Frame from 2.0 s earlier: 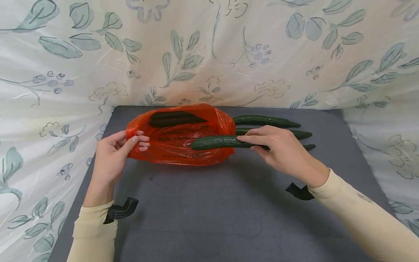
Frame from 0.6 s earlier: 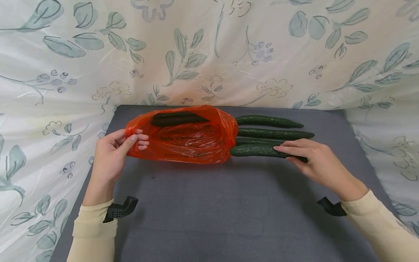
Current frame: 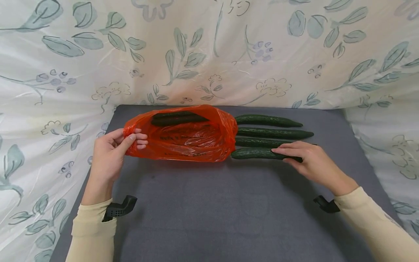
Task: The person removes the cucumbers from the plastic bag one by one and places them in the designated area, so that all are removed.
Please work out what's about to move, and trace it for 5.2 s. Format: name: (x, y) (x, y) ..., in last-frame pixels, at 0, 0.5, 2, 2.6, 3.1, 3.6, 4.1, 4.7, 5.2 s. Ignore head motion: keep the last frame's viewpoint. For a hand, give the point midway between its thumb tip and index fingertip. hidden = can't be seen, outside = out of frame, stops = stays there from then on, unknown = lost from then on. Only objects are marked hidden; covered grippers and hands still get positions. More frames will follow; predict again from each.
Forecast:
right hand: (283, 158) (278, 155) (274, 155) (274, 155) (275, 155) (270, 150) (255, 147) (242, 143) (223, 141)

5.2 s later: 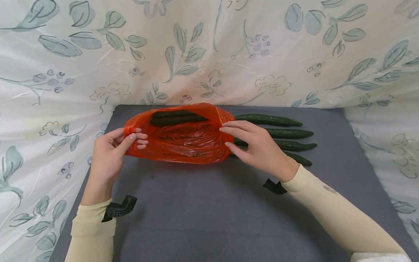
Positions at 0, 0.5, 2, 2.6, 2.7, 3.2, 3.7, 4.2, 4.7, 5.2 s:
right hand: (225, 138) (207, 134) (175, 128) (174, 125) (175, 124) (180, 124) (185, 120) stops

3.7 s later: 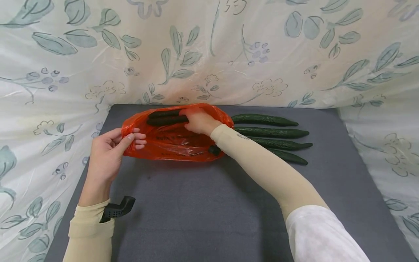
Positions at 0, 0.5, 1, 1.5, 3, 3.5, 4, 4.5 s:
dark green cucumber: (177, 119) (177, 119) (178, 119) (178, 121) (179, 123) (178, 124) (179, 127) (178, 131)
right hand: (182, 120) (183, 118) (184, 118) (185, 119) (180, 122) (178, 124) (178, 126) (179, 131)

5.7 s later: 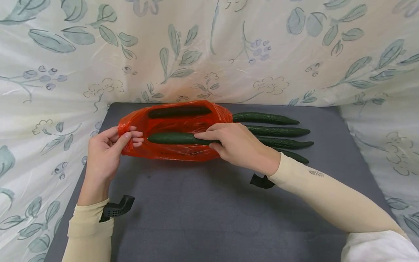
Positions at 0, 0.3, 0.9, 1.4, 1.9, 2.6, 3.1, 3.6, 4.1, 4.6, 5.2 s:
dark green cucumber: (190, 138) (198, 138) (222, 133) (241, 136) (258, 142) (268, 155) (264, 162) (262, 165) (263, 164) (264, 163) (264, 161)
right hand: (204, 141) (215, 141) (243, 136) (263, 140) (277, 147) (283, 161) (280, 166) (277, 168) (275, 167) (276, 167) (279, 164)

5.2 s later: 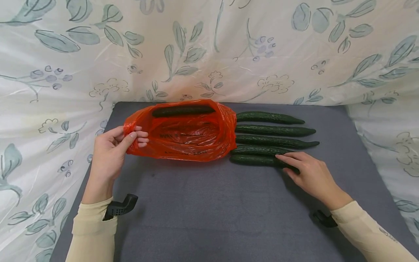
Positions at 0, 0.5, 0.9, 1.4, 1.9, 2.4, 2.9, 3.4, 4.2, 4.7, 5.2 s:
left hand: (141, 131) (142, 132) (143, 131) (144, 131) (144, 131) (145, 131) (147, 131) (147, 131) (148, 132) stops
right hand: (284, 164) (282, 160) (271, 151) (253, 142) (229, 139) (215, 136) (201, 132) (191, 128) (183, 122) (182, 117) (184, 115)

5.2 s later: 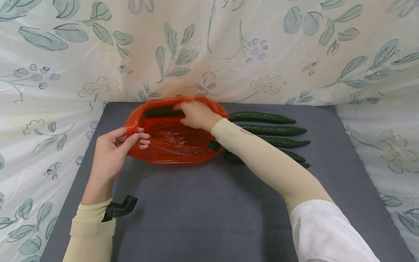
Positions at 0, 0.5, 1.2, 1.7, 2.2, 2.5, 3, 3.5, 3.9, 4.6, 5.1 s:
dark green cucumber: (177, 111) (178, 111) (179, 111) (179, 112) (178, 112) (178, 112) (178, 114) (178, 116) (178, 118) (178, 126) (185, 130)
right hand: (178, 115) (179, 111) (183, 113) (182, 111) (178, 108) (178, 111) (177, 113) (176, 116) (176, 117) (181, 124) (191, 131)

